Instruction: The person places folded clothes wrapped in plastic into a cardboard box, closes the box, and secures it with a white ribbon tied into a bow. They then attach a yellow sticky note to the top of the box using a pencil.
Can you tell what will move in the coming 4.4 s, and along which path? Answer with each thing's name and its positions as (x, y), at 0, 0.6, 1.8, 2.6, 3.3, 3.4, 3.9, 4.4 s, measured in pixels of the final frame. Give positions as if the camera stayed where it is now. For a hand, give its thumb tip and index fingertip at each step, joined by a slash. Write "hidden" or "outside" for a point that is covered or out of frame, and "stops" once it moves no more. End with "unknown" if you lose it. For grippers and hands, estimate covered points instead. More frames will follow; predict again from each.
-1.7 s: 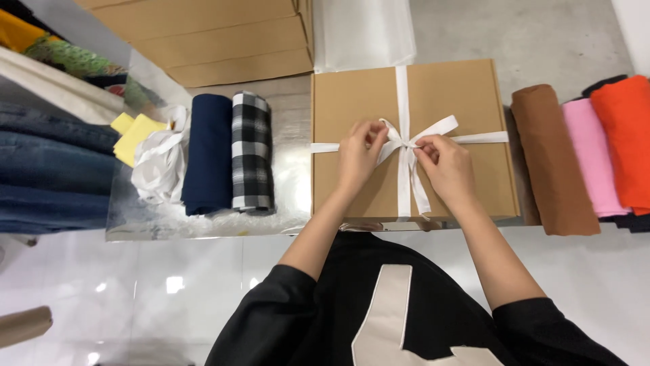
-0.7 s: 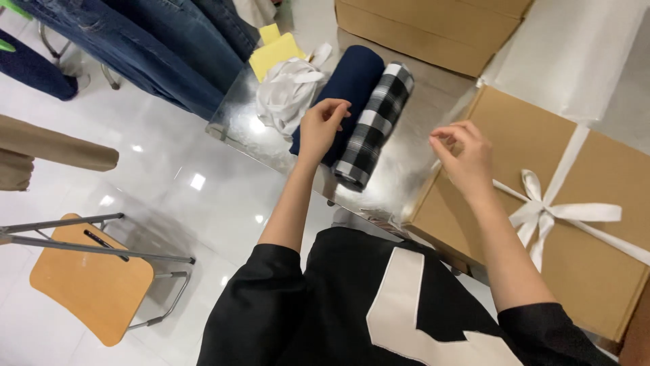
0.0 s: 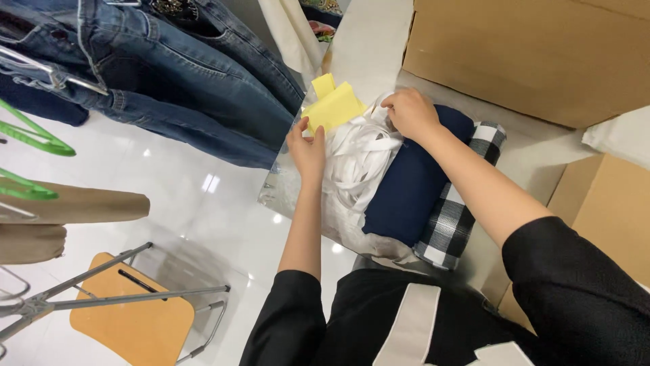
yellow pencil: hidden hidden (342, 149) (357, 144) (389, 123) (423, 114) outside outside
yellow sticky note: (334, 109) (334, 109) (334, 109) (335, 112) (355, 103) (389, 102) outside outside
pile of loose white ribbons: (361, 161) (358, 155) (364, 176) (368, 163) stops
left hand: (319, 129)/(306, 120) (327, 147)/(328, 143) (333, 169)/(326, 168) (314, 121)/(310, 120) (342, 119)/(334, 123) (378, 119)/(369, 122) outside outside
right hand: (391, 109)/(384, 110) (366, 110)/(361, 104) (353, 160)/(344, 146) (349, 156)/(353, 154) (375, 136)/(366, 128) (408, 129)/(401, 113) outside outside

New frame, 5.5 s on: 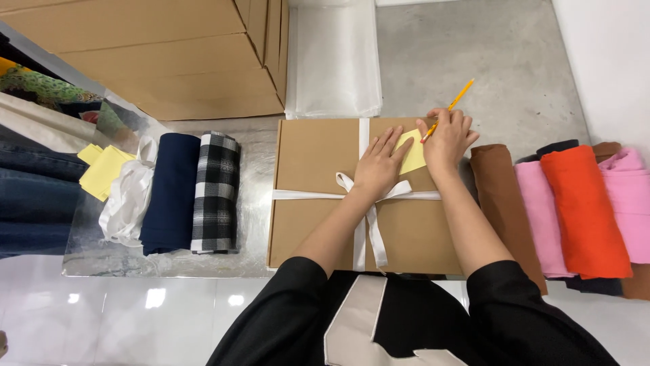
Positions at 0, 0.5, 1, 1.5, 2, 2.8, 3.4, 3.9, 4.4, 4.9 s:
yellow pencil: (448, 110) (422, 114) (421, 122) (416, 115) (422, 112) (425, 114) (438, 120) (432, 114) (435, 114) (437, 113)
yellow sticky note: (414, 149) (405, 150) stops
left hand: (400, 160)/(412, 141) (406, 159)/(407, 140) (380, 162)/(387, 149) stops
right hand: (418, 123)/(433, 117) (446, 106)/(417, 95) (377, 121)/(388, 125) (393, 114)/(395, 134) (397, 113)/(398, 134) (403, 113)/(401, 134) (408, 107)/(398, 122) (396, 115)/(401, 134) (401, 116)/(403, 134) (405, 115)/(406, 133)

